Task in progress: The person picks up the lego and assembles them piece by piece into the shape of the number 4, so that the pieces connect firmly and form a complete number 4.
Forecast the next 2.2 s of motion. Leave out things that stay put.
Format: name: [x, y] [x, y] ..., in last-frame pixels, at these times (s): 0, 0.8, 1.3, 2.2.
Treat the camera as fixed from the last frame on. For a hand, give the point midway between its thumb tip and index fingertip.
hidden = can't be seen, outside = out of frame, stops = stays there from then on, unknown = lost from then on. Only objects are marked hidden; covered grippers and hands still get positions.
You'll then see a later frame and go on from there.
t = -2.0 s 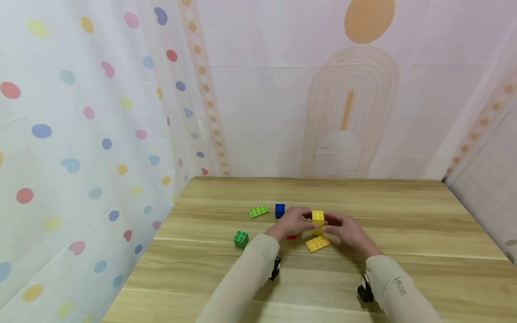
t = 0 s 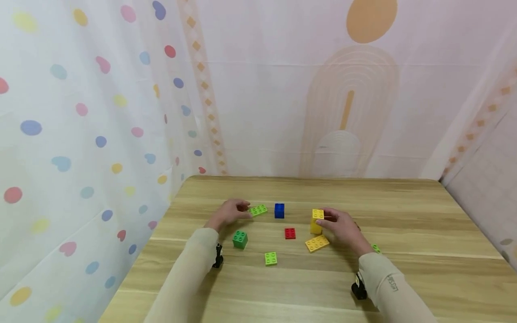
long lime green plate: [258, 210] [257, 211] [250, 206] [269, 192]
left hand: [240, 210] [244, 213] [237, 208] [254, 194]

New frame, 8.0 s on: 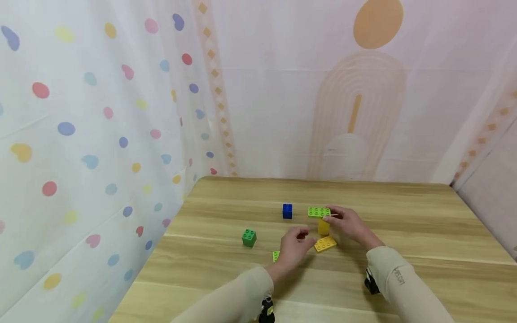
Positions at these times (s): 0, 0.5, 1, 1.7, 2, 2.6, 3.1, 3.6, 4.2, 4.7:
long yellow plate: [325, 243] [325, 242] [325, 243] [324, 244] [320, 244] [314, 240] [305, 223] [302, 206] [307, 206] [309, 207]
left hand: [301, 232] [309, 242] [310, 243] [311, 246] [308, 244] [300, 240] [291, 223] [288, 207] [293, 205] [294, 207]

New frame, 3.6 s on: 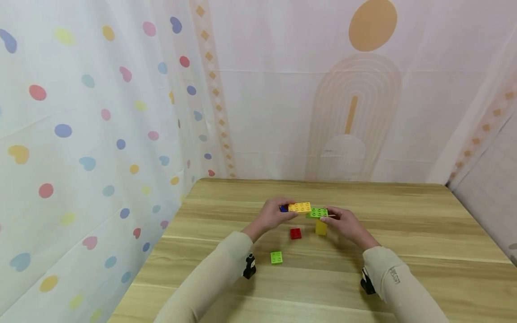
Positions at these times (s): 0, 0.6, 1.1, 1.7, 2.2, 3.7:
left hand: [286, 208] [291, 206] [292, 208] [292, 209] [292, 210] [296, 210]

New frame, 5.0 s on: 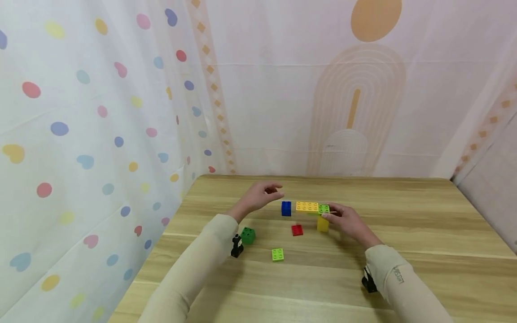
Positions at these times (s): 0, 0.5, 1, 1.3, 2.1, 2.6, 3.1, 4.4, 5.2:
small lime green square plate: [278, 255] [278, 255] [278, 255] [278, 255] [277, 254] [277, 252] [286, 232] [297, 213] [300, 213]
left hand: [272, 190] [268, 202] [268, 224] [268, 238] [267, 254] [267, 253] [275, 232] [284, 213] [288, 210]

